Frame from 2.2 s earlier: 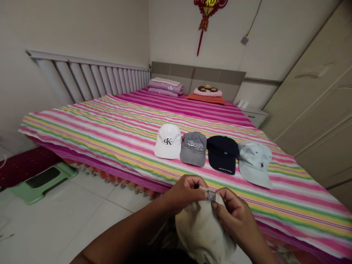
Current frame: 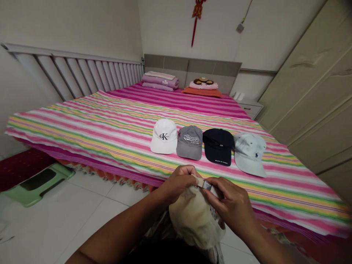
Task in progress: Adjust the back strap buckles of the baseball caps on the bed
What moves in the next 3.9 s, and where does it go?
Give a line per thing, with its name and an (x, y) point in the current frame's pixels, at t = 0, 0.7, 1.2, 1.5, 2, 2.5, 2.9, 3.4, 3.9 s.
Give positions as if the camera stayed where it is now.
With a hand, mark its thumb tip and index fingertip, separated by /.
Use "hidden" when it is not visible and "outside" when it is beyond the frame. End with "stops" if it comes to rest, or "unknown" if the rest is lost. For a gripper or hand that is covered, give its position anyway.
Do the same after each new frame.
beige baseball cap: (196, 215) (199, 218) (200, 230) (197, 229) (197, 227) (195, 229) (197, 230) (196, 229) (197, 226)
left hand: (198, 182)/(195, 180) (208, 192)/(205, 195) (207, 194)/(202, 197) (201, 188)/(197, 194) (202, 185)/(196, 193) (200, 192)/(196, 195) (202, 192)/(196, 196) (201, 189)/(194, 194) (197, 191)/(197, 190)
right hand: (206, 188)/(204, 182) (205, 192)/(204, 186) (208, 193)/(209, 187) (204, 193)/(208, 186) (204, 190)/(207, 184) (201, 192)/(205, 193) stops

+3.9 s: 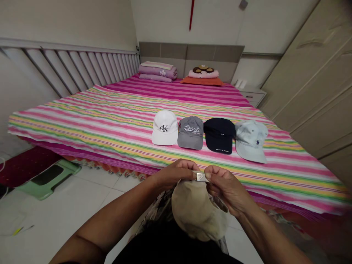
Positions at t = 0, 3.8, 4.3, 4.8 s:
beige baseball cap: (199, 208) hidden (206, 180) (170, 161)

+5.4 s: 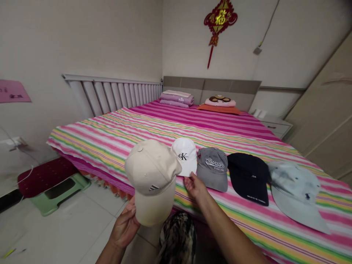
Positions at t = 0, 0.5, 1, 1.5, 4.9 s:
beige baseball cap: (152, 180) (150, 177) (151, 175) (156, 142) (159, 149)
left hand: (137, 208)/(140, 186) (135, 203)/(138, 184) (136, 197)/(139, 180) (146, 159)/(145, 150) (159, 179)/(160, 188)
right hand: (190, 171)/(187, 173) (190, 168)/(188, 167) (186, 173)/(184, 174) (193, 190)/(194, 189) (215, 237)/(217, 243)

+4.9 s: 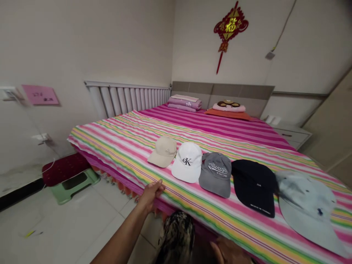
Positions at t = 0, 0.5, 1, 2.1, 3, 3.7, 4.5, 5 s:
white CK baseball cap: (188, 162) (188, 162) (188, 162) (188, 162) (188, 162) (194, 160) (182, 168) (182, 168)
navy baseball cap: (255, 186) (255, 186) (255, 186) (254, 184) (217, 171) (226, 170) (198, 157) (198, 157)
left hand: (161, 178)/(161, 187) (161, 180)/(162, 179) (189, 212)/(189, 213) (161, 161)/(161, 158) (169, 164)/(168, 162) (184, 173)/(182, 168) (172, 169)/(169, 166) (163, 165)/(163, 165)

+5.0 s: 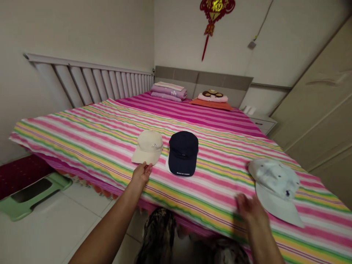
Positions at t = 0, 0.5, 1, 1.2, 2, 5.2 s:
beige baseball cap: (148, 147) (171, 128) (185, 149) (184, 149) (172, 155) (232, 181)
pale blue baseball cap: (276, 188) (275, 186) (244, 164) (220, 141) (189, 144) (229, 168)
left hand: (146, 164)/(145, 163) (164, 150)/(163, 152) (183, 167)/(181, 170) (182, 169)/(181, 172) (178, 168)/(177, 172) (216, 174)/(210, 169)
right hand: (247, 195)/(249, 195) (278, 210)/(284, 205) (242, 186)/(245, 179) (219, 162)/(220, 157) (186, 162)/(188, 163) (238, 183)/(239, 182)

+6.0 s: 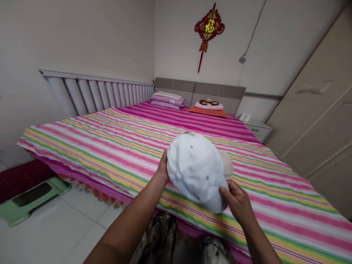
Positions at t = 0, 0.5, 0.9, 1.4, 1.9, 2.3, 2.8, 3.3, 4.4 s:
pale blue baseball cap: (197, 170) (207, 250) outside outside outside outside (175, 249) (168, 217) (145, 154)
left hand: (172, 152)/(182, 153) (196, 217)/(202, 202) (203, 220)/(209, 216) (204, 234)/(211, 230) (209, 244)/(212, 239) (196, 223)/(197, 224) (167, 185)/(171, 188) (146, 203)/(149, 205) unknown
right hand: (219, 186)/(221, 189) (226, 212)/(225, 213) (221, 231)/(224, 228) (224, 232)/(225, 246) (222, 240)/(227, 256) (232, 228)/(242, 248) (201, 236)/(200, 227) (189, 182)/(189, 180) (224, 197)/(227, 202)

